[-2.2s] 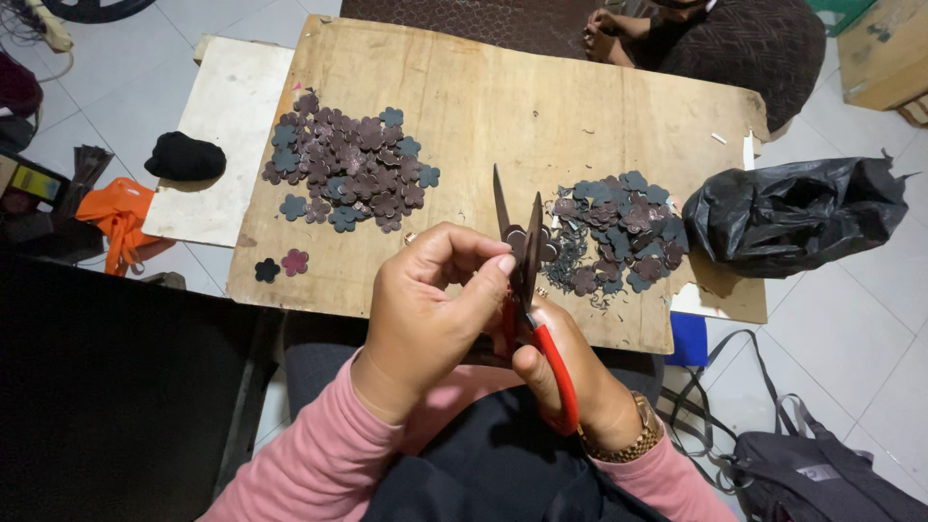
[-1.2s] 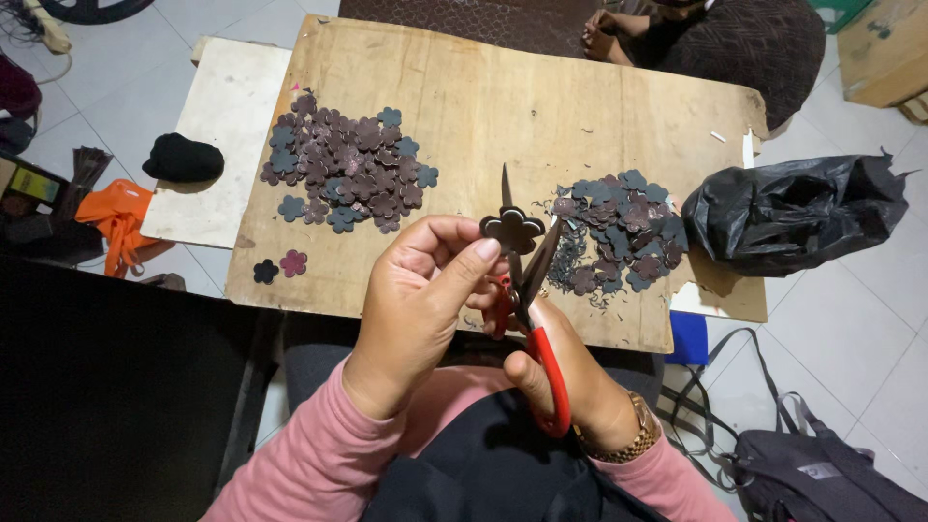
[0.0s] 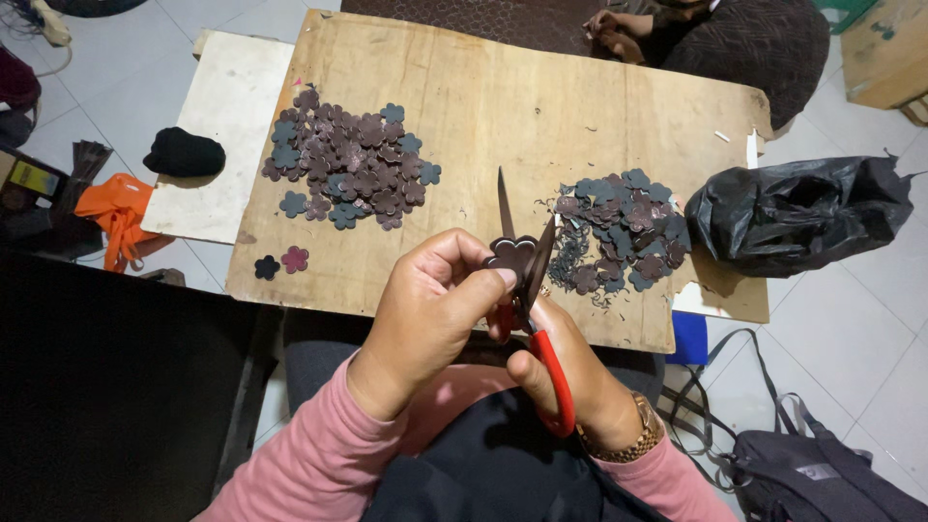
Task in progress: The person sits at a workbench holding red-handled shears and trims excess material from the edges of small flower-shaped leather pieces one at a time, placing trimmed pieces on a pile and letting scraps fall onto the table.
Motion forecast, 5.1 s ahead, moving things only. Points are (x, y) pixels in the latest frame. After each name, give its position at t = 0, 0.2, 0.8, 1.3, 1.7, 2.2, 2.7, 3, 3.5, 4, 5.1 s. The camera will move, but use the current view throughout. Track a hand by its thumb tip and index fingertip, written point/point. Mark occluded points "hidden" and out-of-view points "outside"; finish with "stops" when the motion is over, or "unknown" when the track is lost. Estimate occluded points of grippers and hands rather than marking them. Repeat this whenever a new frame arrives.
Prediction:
brown flower-shaped leather piece: (512, 258) (511, 257) (512, 259) (519, 268) (524, 273) (526, 275) (528, 271) (519, 269) (522, 281) (521, 277) (494, 268)
left hand: (505, 273)/(497, 277) (505, 272)/(498, 278) (511, 272)/(507, 280) (512, 275)/(506, 266) (515, 277)/(510, 275) (520, 282)/(512, 283) (521, 278)/(512, 280) (517, 271)/(516, 259) (519, 277)/(514, 275) (517, 272)/(512, 269) (497, 266)/(498, 262)
right hand: (517, 366)/(487, 310) (521, 363)/(487, 311) (539, 364)/(483, 316) (546, 360)/(486, 321) (549, 360)/(492, 318) (542, 358)/(499, 323) (536, 338)/(502, 323) (537, 352)/(487, 309) (541, 368)/(484, 322) (543, 360)/(488, 319) (528, 361)/(504, 347)

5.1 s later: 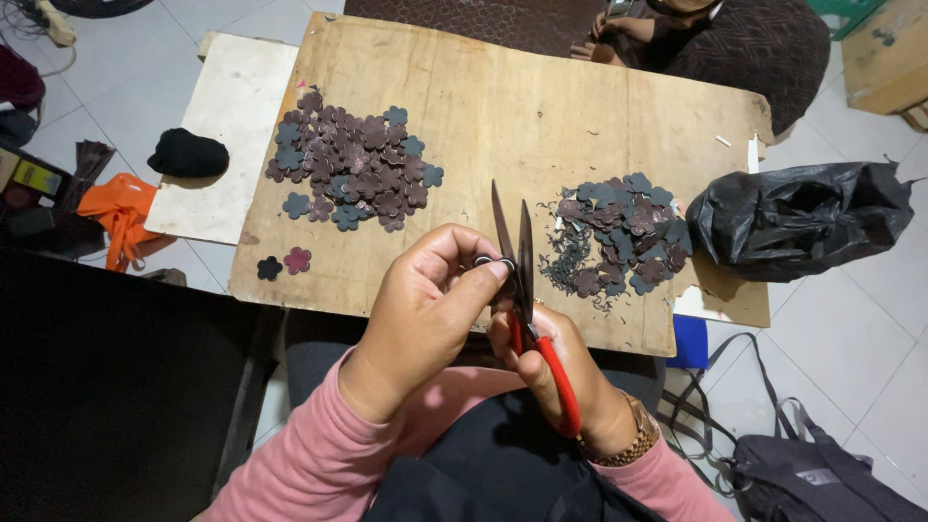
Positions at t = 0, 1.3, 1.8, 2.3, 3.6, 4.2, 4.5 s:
brown flower-shaped leather piece: (496, 271) (484, 254) (496, 261) (496, 265) (497, 251) stops
left hand: (499, 268)/(500, 264) (495, 261)/(500, 253) (505, 270)/(497, 260) (505, 270)/(496, 258) (492, 262)/(487, 223) (498, 266)/(476, 222) (499, 264)/(474, 225)
right hand: (530, 364)/(505, 349) (531, 350)/(491, 329) (531, 363)/(480, 322) (532, 358)/(487, 332) (521, 364)/(484, 330) (522, 363)/(481, 322) (525, 361)/(490, 341)

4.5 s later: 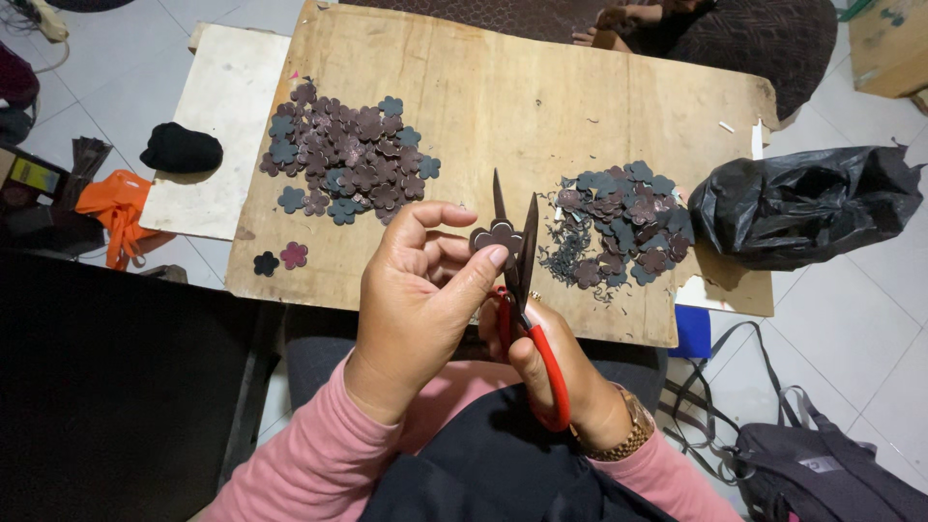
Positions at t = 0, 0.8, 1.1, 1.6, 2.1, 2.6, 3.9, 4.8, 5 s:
red-handled shears: (518, 302) (517, 305) (521, 305) (641, 289) (590, 292) (532, 313) (538, 318) (536, 310) (534, 311)
brown flower-shaped leather piece: (497, 242) (489, 237) (490, 231) (531, 281) (520, 265) (530, 282) (532, 291) (527, 286) (522, 287)
left hand: (496, 256)/(471, 217) (492, 251)/(466, 221) (485, 246)/(478, 213) (518, 290)/(524, 264) (514, 268)/(518, 248) (520, 270)/(525, 264) (528, 279)/(527, 276) (521, 277)/(520, 273) (518, 275)/(518, 271)
right hand: (523, 353)/(489, 333) (519, 345)/(494, 333) (531, 355)/(491, 322) (553, 304)/(558, 282) (530, 328)/(532, 298) (495, 369)/(488, 317) (523, 370)/(499, 315) (543, 359)/(500, 331) (541, 358)/(514, 347)

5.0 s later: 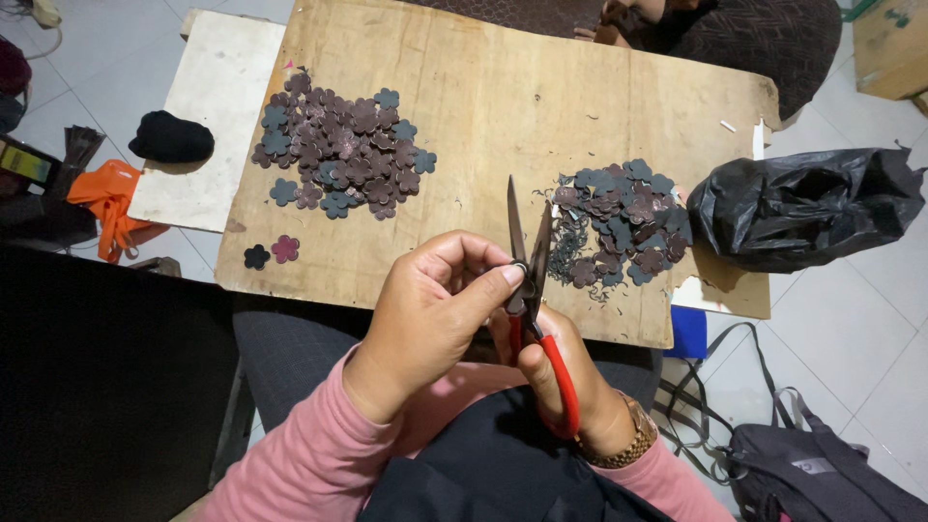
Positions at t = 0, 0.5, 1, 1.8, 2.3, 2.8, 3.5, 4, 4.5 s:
brown flower-shaped leather piece: (516, 286) (506, 285) (498, 274) (487, 258) (482, 248) (486, 256) (491, 249) (491, 247) (503, 247)
left hand: (513, 273)/(513, 269) (503, 273)/(504, 269) (501, 269)/(504, 259) (494, 267)/(485, 240) (490, 259)/(486, 232) (495, 265)/(485, 234) (493, 261)/(496, 247) (499, 260)/(485, 224) (510, 264)/(490, 231)
right hand: (534, 359)/(507, 346) (526, 361)/(507, 346) (524, 356)/(493, 325) (522, 346)/(513, 346) (516, 342)/(509, 344) (524, 361)/(493, 333) (520, 366)/(478, 327) (517, 369)/(470, 323) (517, 360)/(477, 309)

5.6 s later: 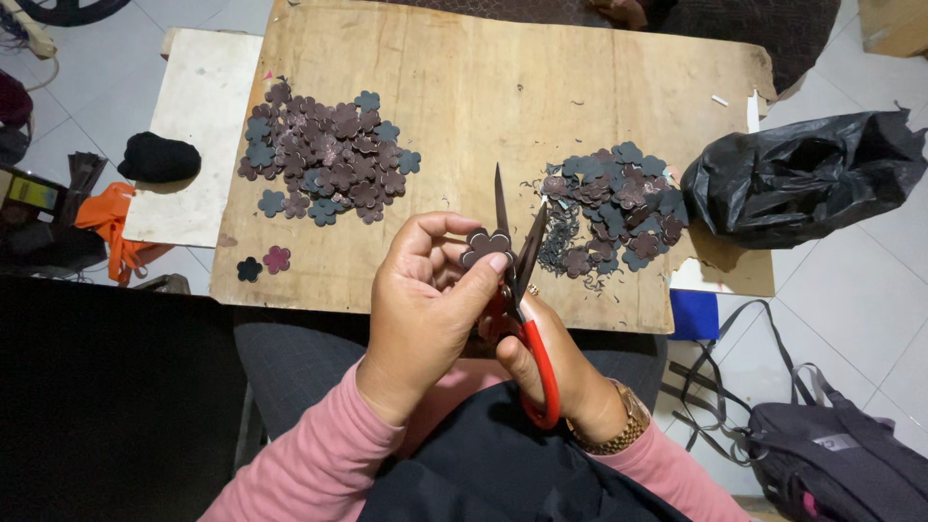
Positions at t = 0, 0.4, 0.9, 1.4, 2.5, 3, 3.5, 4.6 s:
left hand: (496, 261)/(476, 226) (500, 267)/(480, 229) (497, 263)/(478, 231) (492, 261)/(479, 225) (498, 266)/(475, 223) (490, 266)/(464, 218) (483, 262)/(459, 214) (483, 260)/(451, 209)
right hand: (508, 352)/(471, 304) (516, 351)/(474, 305) (507, 352)/(473, 297) (515, 340)/(476, 302) (518, 353)/(481, 321) (517, 354)/(490, 336) (517, 353)/(494, 342) (511, 360)/(487, 334)

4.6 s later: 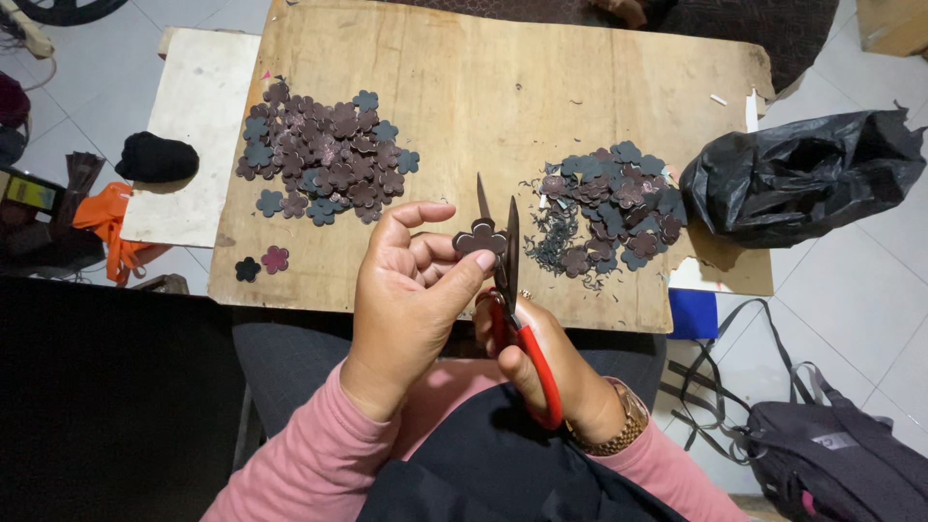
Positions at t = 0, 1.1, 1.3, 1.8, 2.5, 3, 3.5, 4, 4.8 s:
brown flower-shaped leather piece: (480, 241) (478, 237) (478, 236) (479, 237) (476, 239) (490, 234) (488, 234) (491, 244) (500, 253)
left hand: (482, 260)/(450, 209) (474, 256)/(444, 208) (475, 256)/(444, 206) (474, 258)/(440, 203) (472, 257)/(444, 208) (479, 256)/(475, 241) (474, 253)/(472, 244) (474, 262)/(470, 251) (487, 270)/(480, 261)
right hand: (509, 360)/(486, 333) (514, 355)/(493, 344) (518, 355)/(494, 345) (515, 363)/(487, 343) (511, 361)/(496, 344) (514, 352)/(496, 338) (511, 359)/(491, 341) (521, 377)/(467, 335) (516, 368)/(478, 331)

